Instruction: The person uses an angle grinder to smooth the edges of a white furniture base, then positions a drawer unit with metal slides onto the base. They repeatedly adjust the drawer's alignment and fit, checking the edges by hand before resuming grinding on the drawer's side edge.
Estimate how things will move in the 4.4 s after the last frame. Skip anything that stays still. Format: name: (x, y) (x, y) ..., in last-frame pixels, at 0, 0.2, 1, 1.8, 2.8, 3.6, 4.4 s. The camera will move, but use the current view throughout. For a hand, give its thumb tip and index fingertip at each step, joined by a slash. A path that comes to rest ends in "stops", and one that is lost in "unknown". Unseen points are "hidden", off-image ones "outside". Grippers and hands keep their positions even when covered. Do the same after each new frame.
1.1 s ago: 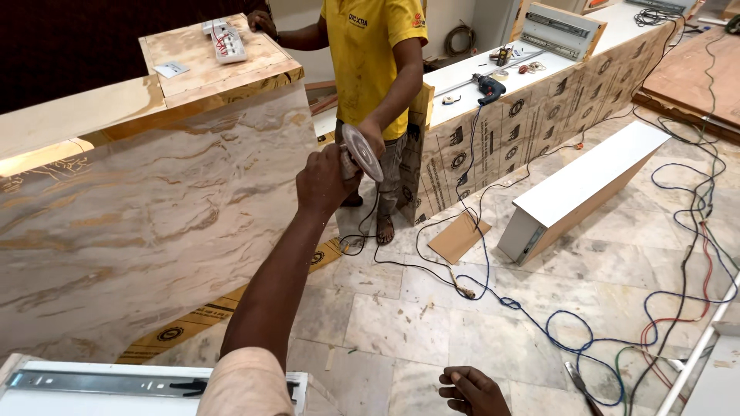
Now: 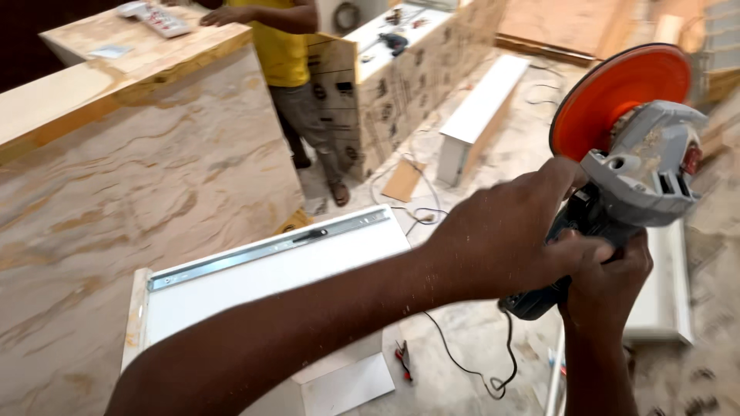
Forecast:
angle grinder with orange disc: (613, 202) (657, 292) outside outside outside outside outside
left hand: (592, 256)/(562, 183) (588, 408)/(558, 299) outside outside outside outside outside
right hand: (568, 229)/(597, 205) (614, 329)/(625, 288) outside outside outside outside outside

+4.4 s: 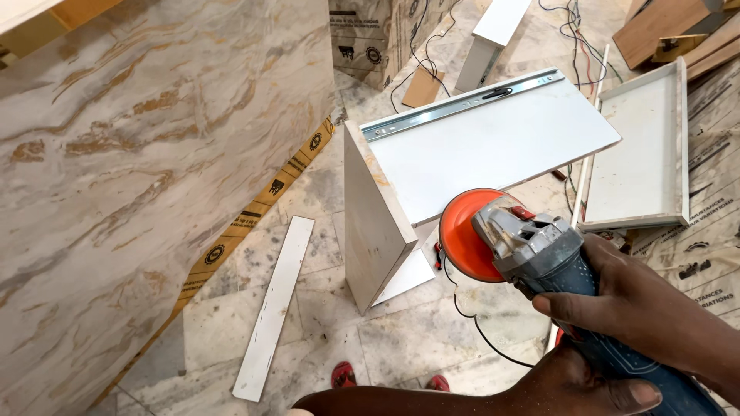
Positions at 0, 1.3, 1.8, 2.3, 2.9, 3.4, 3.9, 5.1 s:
angle grinder with orange disc: (555, 281) (559, 274) (580, 261) (591, 260) (563, 289) (574, 283) (598, 267) (505, 259)
left hand: (637, 374)/(640, 324) (639, 361)/(640, 329) (654, 347)/(652, 329) (680, 353)/(673, 321) (652, 363)/(644, 312) (662, 353)/(660, 313) (672, 348)/(675, 318) (595, 350)/(582, 299)
right hand: (534, 303)/(565, 270) (538, 293)/(571, 267) (565, 274)/(591, 258) (576, 280)/(599, 261) (549, 316)/(567, 267) (554, 305)/(580, 275) (575, 284)/(606, 270) (491, 290)/(526, 257)

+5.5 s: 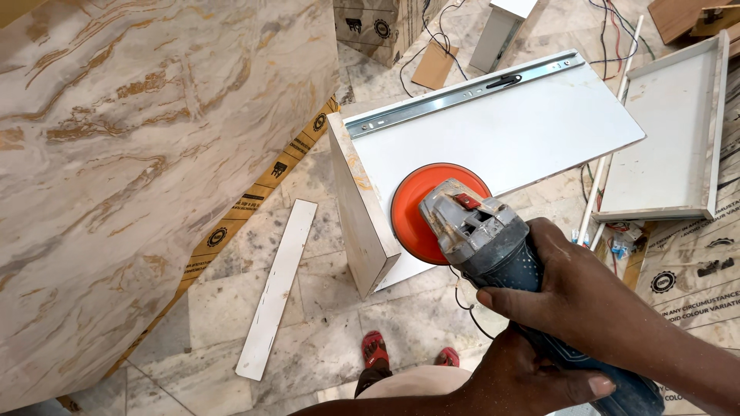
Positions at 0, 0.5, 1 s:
angle grinder with orange disc: (503, 268) (509, 268) (529, 266)
left hand: (599, 377)/(588, 318) (601, 378)/(587, 317) (624, 379)/(614, 321)
right hand: (481, 301)/(526, 264) (489, 303)/(531, 267) (509, 296)/(553, 267)

